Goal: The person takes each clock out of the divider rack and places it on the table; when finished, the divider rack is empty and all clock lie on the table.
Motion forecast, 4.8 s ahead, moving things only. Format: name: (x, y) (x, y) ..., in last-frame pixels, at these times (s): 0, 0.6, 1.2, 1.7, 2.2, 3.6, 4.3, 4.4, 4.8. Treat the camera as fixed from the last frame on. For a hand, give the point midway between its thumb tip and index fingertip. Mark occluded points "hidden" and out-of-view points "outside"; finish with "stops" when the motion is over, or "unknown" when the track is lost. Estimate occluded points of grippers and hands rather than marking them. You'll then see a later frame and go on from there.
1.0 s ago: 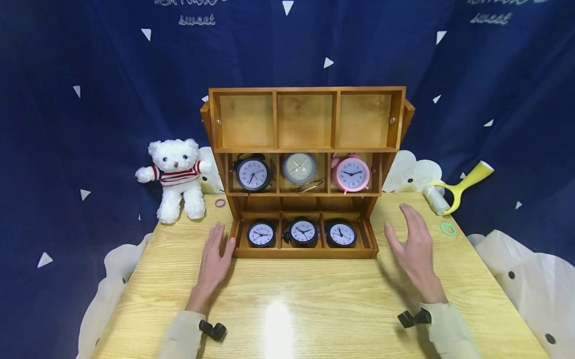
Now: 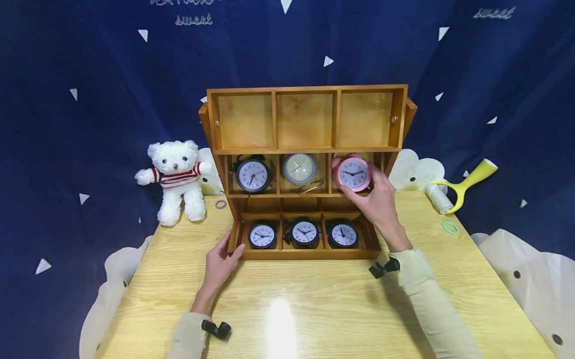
pink twin-bell alarm clock: (353, 174) (354, 174) (353, 174) (354, 173) (357, 174) (387, 194) (416, 198) (414, 198) (406, 199)
right hand: (354, 178) (354, 178) (354, 178) (355, 176) (358, 177) (392, 195) (420, 199) (418, 199) (410, 201)

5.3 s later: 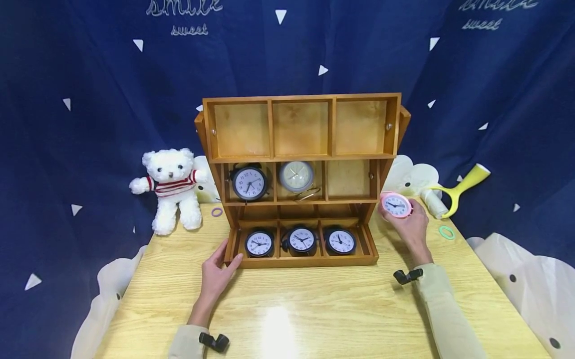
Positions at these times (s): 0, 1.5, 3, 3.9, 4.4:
right hand: (397, 207) (387, 210) (401, 203) (360, 203) (333, 199)

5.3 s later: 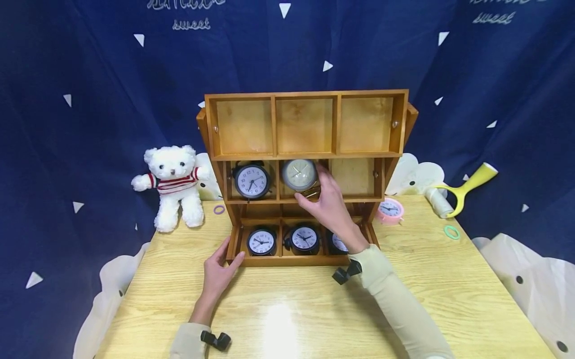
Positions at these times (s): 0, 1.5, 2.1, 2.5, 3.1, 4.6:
gray round clock with gold stand: (299, 175) (296, 175) (297, 175) (301, 175) (315, 187) (425, 193)
right hand: (308, 179) (301, 177) (301, 178) (305, 178) (320, 190) (428, 196)

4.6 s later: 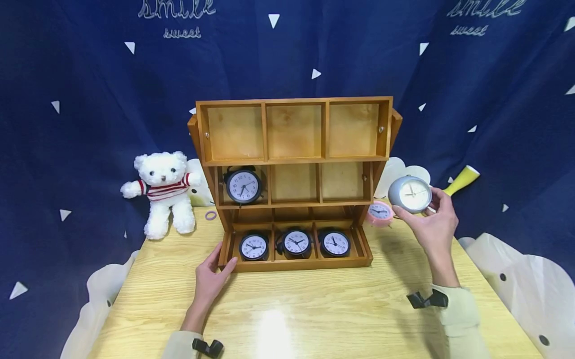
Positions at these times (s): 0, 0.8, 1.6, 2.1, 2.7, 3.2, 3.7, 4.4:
gray round clock with gold stand: (411, 194) (414, 204) (409, 212) stops
right hand: (414, 198) (417, 207) (411, 216) (411, 214) (416, 208) (422, 203) (417, 195) (354, 204)

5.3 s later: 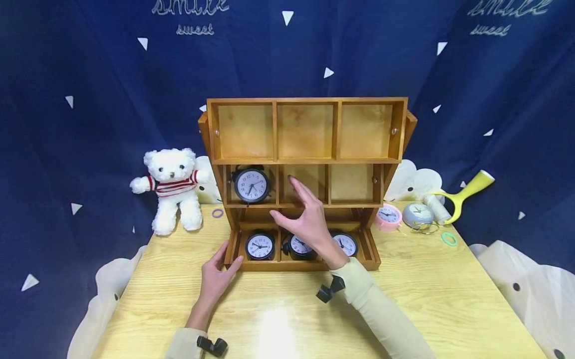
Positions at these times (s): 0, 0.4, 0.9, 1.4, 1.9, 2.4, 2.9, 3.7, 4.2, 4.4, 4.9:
black twin-bell alarm clock: (252, 184) (252, 184) (249, 184) (249, 184) (251, 185) (256, 189) (271, 201) (321, 213) (364, 231) (386, 238) (421, 242)
right hand: (283, 194) (264, 188) (257, 187) (255, 188) (256, 188) (259, 193) (275, 204) (325, 215) (370, 235) (392, 242) (427, 247)

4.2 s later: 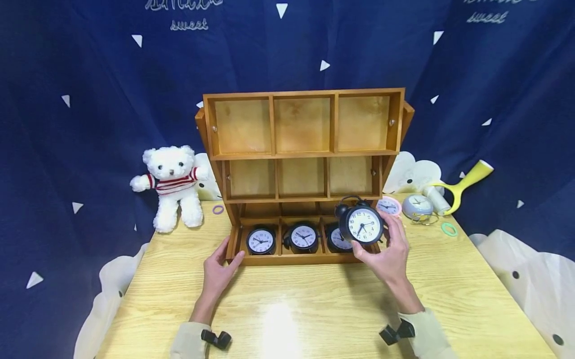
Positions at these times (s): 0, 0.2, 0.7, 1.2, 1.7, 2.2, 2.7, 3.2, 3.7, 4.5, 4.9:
black twin-bell alarm clock: (363, 224) (385, 230) (421, 234) (429, 237) (432, 242) stops
right hand: (369, 228) (391, 234) (426, 239) (434, 239) (435, 245) (436, 245) (440, 244) (428, 233) (379, 236) (368, 242) (370, 242)

